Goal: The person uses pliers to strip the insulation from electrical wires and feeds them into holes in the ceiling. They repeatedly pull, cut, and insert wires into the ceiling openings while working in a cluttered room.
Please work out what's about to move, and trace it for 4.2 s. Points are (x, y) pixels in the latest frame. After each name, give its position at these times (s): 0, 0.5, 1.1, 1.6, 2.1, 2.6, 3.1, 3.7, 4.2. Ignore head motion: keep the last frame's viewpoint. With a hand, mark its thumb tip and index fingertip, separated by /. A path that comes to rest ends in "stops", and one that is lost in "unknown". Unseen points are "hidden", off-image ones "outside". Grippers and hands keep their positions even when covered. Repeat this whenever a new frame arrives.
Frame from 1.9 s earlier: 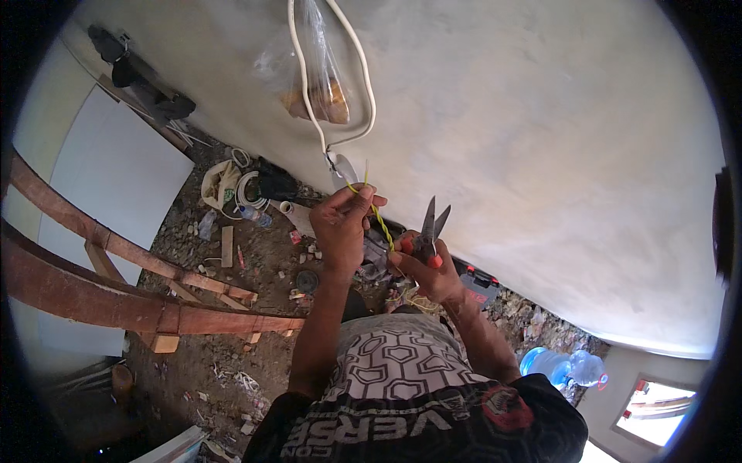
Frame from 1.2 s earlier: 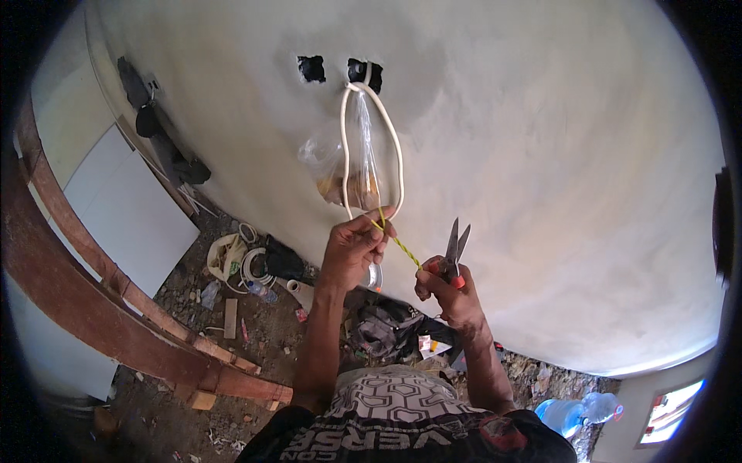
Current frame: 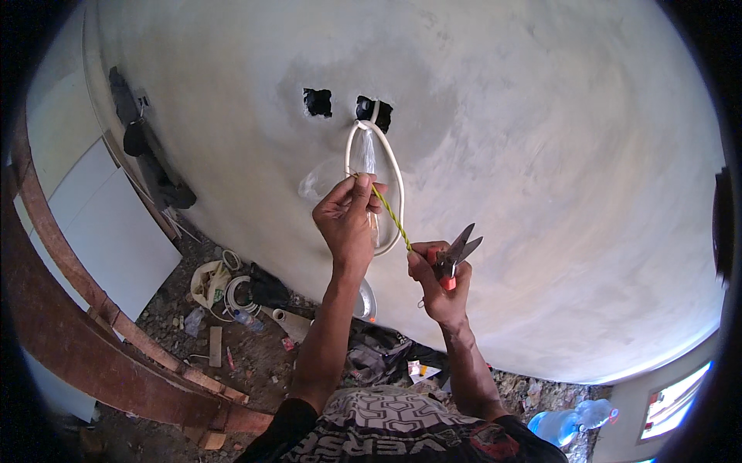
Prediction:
scissors with red-orange handles: (449, 262) (447, 226) (446, 218) (435, 231) (403, 187) (439, 215) (410, 209) (411, 200) (365, 190)
twisted yellow-green wire: (392, 215) (407, 187) (404, 194) (389, 193) (393, 148) (397, 165) (389, 157) (405, 139) (386, 135)
left hand: (366, 177)/(372, 177) (396, 163)/(387, 148) (394, 174)/(386, 160) (374, 146)/(387, 152) (328, 126)/(324, 121) (366, 141)/(373, 126) (364, 122)/(359, 112) (364, 126)/(355, 122) (365, 132)/(362, 122)
right hand: (414, 256)/(414, 256) (421, 219)/(421, 220) (415, 216)/(413, 220) (399, 228)/(395, 224) (397, 182)/(401, 179) (418, 208)/(416, 202) (392, 200)/(398, 191) (407, 189)/(409, 181) (369, 200)/(379, 172)

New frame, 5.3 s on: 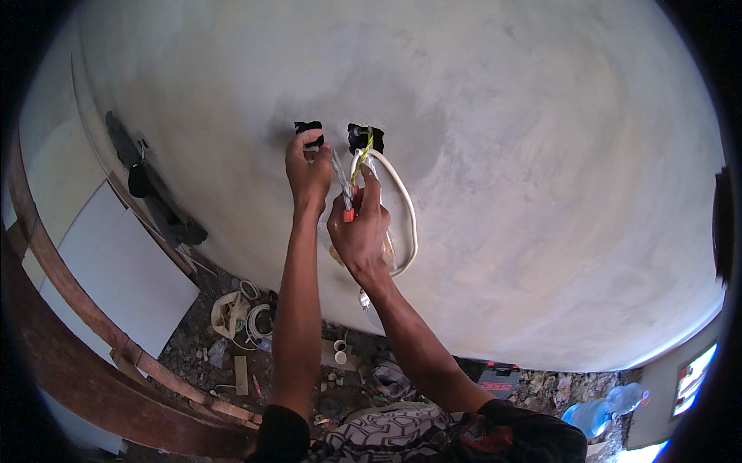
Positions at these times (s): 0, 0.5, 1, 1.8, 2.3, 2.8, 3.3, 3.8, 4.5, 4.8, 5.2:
scissors with red-orange handles: (347, 194) (367, 160) (350, 160) (341, 156) (360, 139) (361, 151) (386, 137) (403, 140) (377, 142) (375, 144) (382, 142)
twisted yellow-green wire: (363, 156) (356, 152) (362, 138) (360, 141) (347, 147) (343, 154) (361, 147) (372, 152) (366, 145) (368, 144) (372, 143)
left hand: (329, 144)/(321, 134) (329, 139)/(322, 131) (345, 157)/(358, 145) (347, 170)/(357, 127) (348, 173)/(345, 165) (318, 145)/(315, 131) (324, 134)/(326, 144) (324, 133)/(324, 144) (326, 134)/(328, 144) stops
right hand: (346, 202)/(365, 168) (343, 175)/(355, 171) (337, 174)/(347, 172) (336, 172)/(348, 169) (339, 160)/(349, 163) (343, 164)/(352, 155) (369, 159)/(364, 148) (381, 160)/(376, 151) (384, 165)/(383, 153) (386, 168)/(391, 148) (393, 163)/(395, 148)

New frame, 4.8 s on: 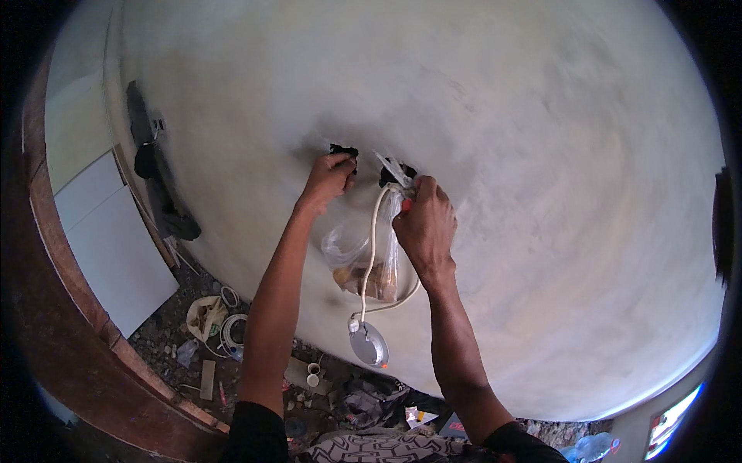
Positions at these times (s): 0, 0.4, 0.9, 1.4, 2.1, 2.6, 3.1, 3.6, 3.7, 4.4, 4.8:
scissors with red-orange handles: (405, 182) (411, 181) (398, 177) (415, 179) (407, 174) (400, 175) (403, 176) (410, 172) (410, 175) (395, 169) (404, 171)
left hand: (355, 163)/(357, 171) (356, 162)/(360, 170) (355, 160)/(358, 170) (354, 161)/(358, 161) (353, 157)/(354, 156) (351, 155)/(351, 156) (356, 157)/(356, 160) (359, 163)/(353, 167) (359, 161)/(356, 173) (365, 171)/(363, 188) (388, 179)/(366, 188)
right hand: (411, 206)/(419, 188) (418, 202)/(422, 188) (406, 198)/(414, 187) (420, 200)/(424, 190) (414, 199)/(421, 187) (405, 196)/(416, 187) (409, 195)/(415, 185) (416, 194)/(417, 184) (414, 194)/(417, 185) (401, 187)/(407, 183) (412, 192)/(416, 185)

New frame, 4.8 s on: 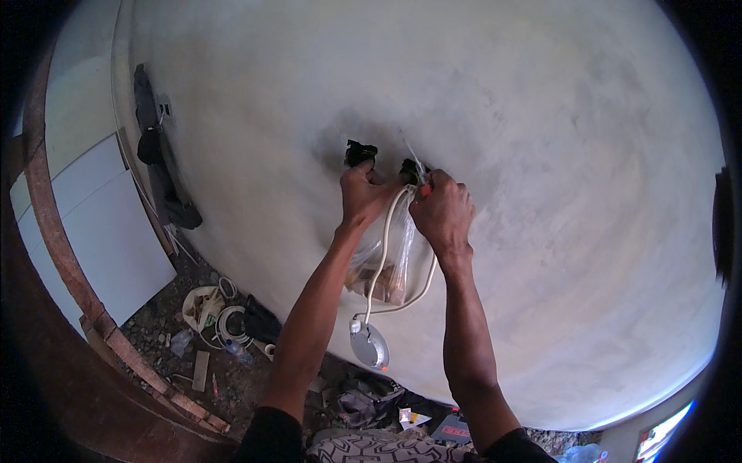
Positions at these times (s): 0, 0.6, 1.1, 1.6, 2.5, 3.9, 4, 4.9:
scissors with red-orange handles: (421, 171) (421, 170) (411, 169) (421, 178) (415, 165) (404, 169) (404, 164) (420, 157)
left hand: (402, 178)/(380, 186) (401, 174)/(382, 186) (371, 161)/(374, 167) (366, 150)/(368, 155) (366, 155)/(367, 159) (367, 153)/(371, 158) (365, 152)/(367, 156) (364, 154)/(364, 157)
right hand: (427, 194)/(431, 187) (422, 191)/(425, 183) (418, 188)/(425, 181) (428, 199)/(430, 191) (410, 178)/(418, 171) (407, 181)/(419, 169) (409, 182)/(417, 168) (419, 178)/(422, 169)

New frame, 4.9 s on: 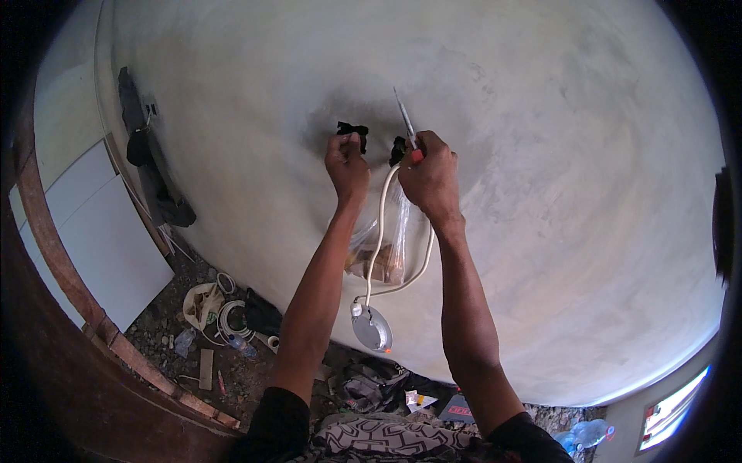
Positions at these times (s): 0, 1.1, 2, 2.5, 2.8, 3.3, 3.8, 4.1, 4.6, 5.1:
scissors with red-orange handles: (412, 133) (433, 144) (411, 384) hidden hidden hidden hidden (427, 403) hidden hidden
twisted yellow-green wire: (398, 155) (398, 153) (398, 148) (400, 149) (402, 152) (409, 152) (409, 152) (409, 152) (409, 152) (385, 145)
left hand: (355, 134)/(355, 138) (354, 135)/(353, 140) (362, 139)/(359, 136) (358, 139)/(358, 138) (355, 142)/(354, 139) (331, 173)/(325, 166) unknown
right hand: (412, 154)/(415, 145) (413, 169)/(410, 153) (409, 393)/(411, 392) (430, 426)/(433, 425) (422, 417)/(425, 418) (430, 430)/(433, 432) (440, 429)/(446, 429) (429, 413)/(433, 414) (413, 427)/(416, 423) (441, 437)/(443, 441)

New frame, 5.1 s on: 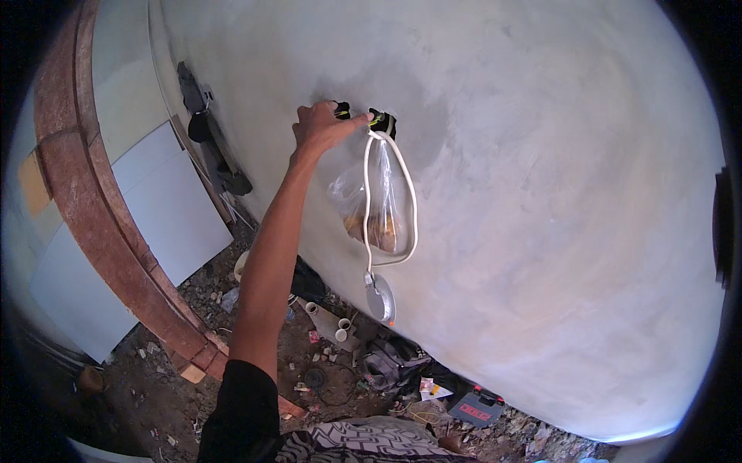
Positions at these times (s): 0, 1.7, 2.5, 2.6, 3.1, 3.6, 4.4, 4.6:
twisted yellow-green wire: (377, 118) (377, 120) (315, 143) (315, 143) hidden hidden hidden hidden
left hand: (369, 120)/(333, 112) (366, 137)/(343, 131) (368, 406)/(335, 352) (296, 445)/(247, 426) outside (217, 459)/(210, 448) (223, 454)/(224, 446) (227, 450)/(225, 443)
right hand: (438, 430)/(438, 434) (440, 411)/(443, 412) (419, 400)/(422, 400) (412, 402)/(416, 402) (353, 431)/(358, 430) (325, 429)/(331, 427) (199, 444)/(206, 445) (197, 441)/(204, 444)

